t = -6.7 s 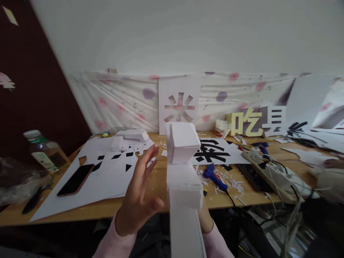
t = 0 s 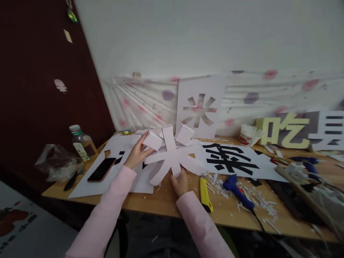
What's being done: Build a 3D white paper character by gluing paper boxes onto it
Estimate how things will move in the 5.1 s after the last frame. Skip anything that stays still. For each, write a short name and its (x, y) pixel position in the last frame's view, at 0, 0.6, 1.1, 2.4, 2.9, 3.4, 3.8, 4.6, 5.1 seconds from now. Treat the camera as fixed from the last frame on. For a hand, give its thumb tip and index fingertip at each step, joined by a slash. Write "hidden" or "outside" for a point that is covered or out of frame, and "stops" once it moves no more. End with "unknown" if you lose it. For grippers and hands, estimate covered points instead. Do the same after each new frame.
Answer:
left hand: (153, 148)/(148, 131) (157, 150)/(157, 134) (158, 151)/(158, 135) (159, 151)/(158, 135) (158, 152)/(160, 137) (158, 137)/(159, 136) (166, 123)/(168, 137) (171, 134)/(169, 136) (171, 130)/(168, 137)
right hand: (171, 172)/(175, 162) (172, 174)/(177, 163) (172, 175)/(178, 162) (172, 175)/(178, 163) (172, 176)/(179, 163) (173, 176)/(175, 166) (173, 178)/(172, 173) (173, 178)/(173, 169) (173, 178)/(173, 169)

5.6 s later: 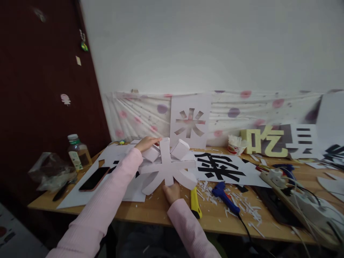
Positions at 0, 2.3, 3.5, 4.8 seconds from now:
left hand: (162, 140)/(160, 144) (141, 156)/(145, 144) (168, 143)/(168, 141) unknown

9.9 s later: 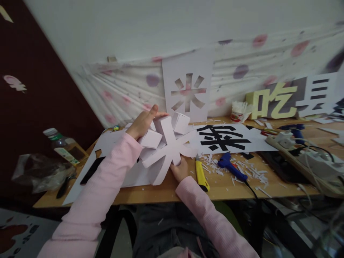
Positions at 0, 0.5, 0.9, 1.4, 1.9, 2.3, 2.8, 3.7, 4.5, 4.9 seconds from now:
left hand: (158, 103)/(169, 115) (160, 103)/(169, 115) (167, 108)/(170, 111) (139, 129)/(139, 109) (140, 142)/(140, 112) (169, 106)/(174, 109) (175, 116)/(176, 117) (175, 117)/(175, 118) (174, 117)/(175, 116) (176, 111)/(176, 116)

